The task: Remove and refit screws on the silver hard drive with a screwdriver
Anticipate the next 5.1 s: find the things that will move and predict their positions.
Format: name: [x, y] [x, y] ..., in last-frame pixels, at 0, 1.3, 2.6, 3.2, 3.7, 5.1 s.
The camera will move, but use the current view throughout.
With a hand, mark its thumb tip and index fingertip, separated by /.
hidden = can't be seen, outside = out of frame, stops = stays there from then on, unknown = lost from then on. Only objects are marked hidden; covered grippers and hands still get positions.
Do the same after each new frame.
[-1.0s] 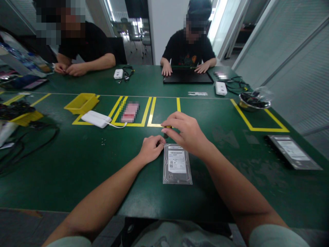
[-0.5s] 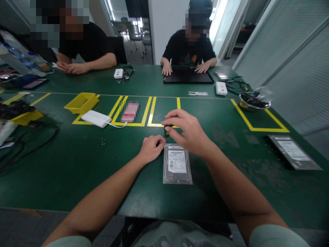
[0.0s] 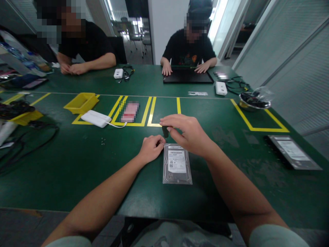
right hand: [171, 128]/[160, 127] [168, 128]/[161, 125] [160, 129]/[165, 128] [169, 125]/[161, 125] [173, 125]/[162, 127] [169, 126]/[161, 125]

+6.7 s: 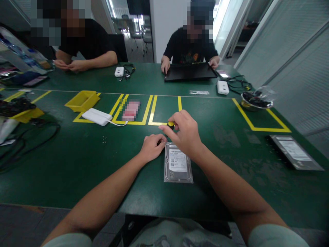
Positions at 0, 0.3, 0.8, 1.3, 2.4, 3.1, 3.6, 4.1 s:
black and yellow screwdriver: [171, 126] [170, 128] [168, 129] [197, 125] [201, 137] [205, 134] stops
left hand: [164, 142]/[164, 143] [164, 142]/[164, 143] [163, 142]/[164, 143] [163, 143]/[165, 143] [161, 143]/[164, 143] [161, 141]/[163, 140] [142, 137]/[144, 136] [103, 135]/[98, 137]
right hand: [161, 126]/[170, 126] [160, 129]/[166, 126] [163, 134]/[163, 124] [190, 126]/[187, 123] [200, 147]/[195, 143] [201, 147]/[198, 141] stops

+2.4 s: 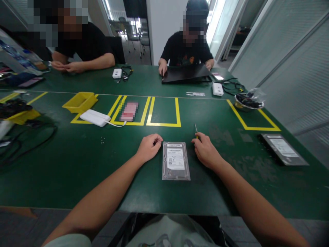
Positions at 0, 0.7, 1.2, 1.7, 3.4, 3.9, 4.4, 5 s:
black and yellow screwdriver: [197, 136] [206, 135] stops
left hand: [159, 142]/[162, 142] [159, 141]/[161, 140] [141, 137]/[143, 135] [102, 136]/[97, 138] unknown
right hand: [197, 145]/[192, 142] [197, 146]/[194, 140] [197, 146]/[195, 139] [196, 145]/[194, 140] [197, 145]/[194, 140] [197, 146]/[194, 140] [197, 145]/[194, 140] [192, 162]/[189, 147]

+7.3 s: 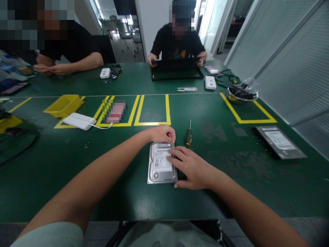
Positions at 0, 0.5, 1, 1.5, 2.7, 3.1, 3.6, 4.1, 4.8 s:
black and yellow screwdriver: [189, 136] [189, 136] [189, 136] [185, 131] [167, 116] [167, 117] [167, 119] stops
left hand: [173, 142]/[173, 142] [170, 136]/[171, 136] [168, 151]/[169, 146] [169, 149]/[172, 143] stops
right hand: [175, 186]/[166, 159] [175, 187]/[166, 159] [183, 147]/[182, 142] [183, 142]/[182, 138] [177, 120]/[176, 113] [176, 120]/[175, 115] [176, 121]/[174, 115] [175, 121]/[173, 116] [176, 124]/[172, 118]

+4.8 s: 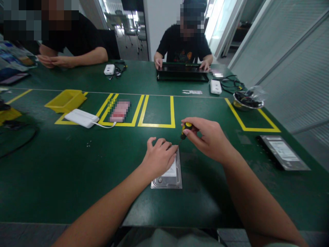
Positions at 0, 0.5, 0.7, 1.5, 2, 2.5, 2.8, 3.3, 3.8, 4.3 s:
black and yellow screwdriver: [186, 131] [191, 127] [200, 127] [211, 143] [211, 143] [210, 142] [210, 142] [210, 143] [212, 143] [213, 143]
left hand: [175, 153]/[178, 147] [174, 152]/[177, 147] [172, 145]/[173, 143] [174, 141]/[175, 141] [174, 139]/[174, 141] [175, 138]/[174, 140] [171, 137]/[173, 138] [173, 139]/[175, 140] [177, 145]/[179, 145] [177, 146]/[179, 146]
right hand: [186, 131]/[182, 124] [192, 128]/[188, 121] [199, 125]/[197, 120] [205, 134]/[203, 132] [204, 135]/[202, 133] [204, 134]/[202, 132] [204, 134]/[202, 132] [204, 135]/[202, 133] [205, 135]/[203, 133] [207, 134]/[206, 134]

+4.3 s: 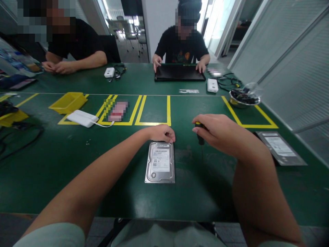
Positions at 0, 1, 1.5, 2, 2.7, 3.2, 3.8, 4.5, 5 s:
black and yellow screwdriver: [200, 137] [200, 137] [198, 135] [184, 123] [180, 124] [180, 125] [179, 127] [179, 130] [177, 129]
left hand: [171, 142]/[173, 142] [171, 144]/[174, 143] [170, 146]/[173, 142] [170, 149]/[170, 146] [170, 148]/[171, 145] stops
right hand: [195, 128]/[195, 128] [194, 129]/[194, 129] [193, 127]/[193, 126] [184, 119]/[182, 114] [180, 120]/[178, 117] [179, 120]/[177, 117] [177, 125]/[177, 122] [178, 125]/[177, 126] [178, 130]/[174, 124]

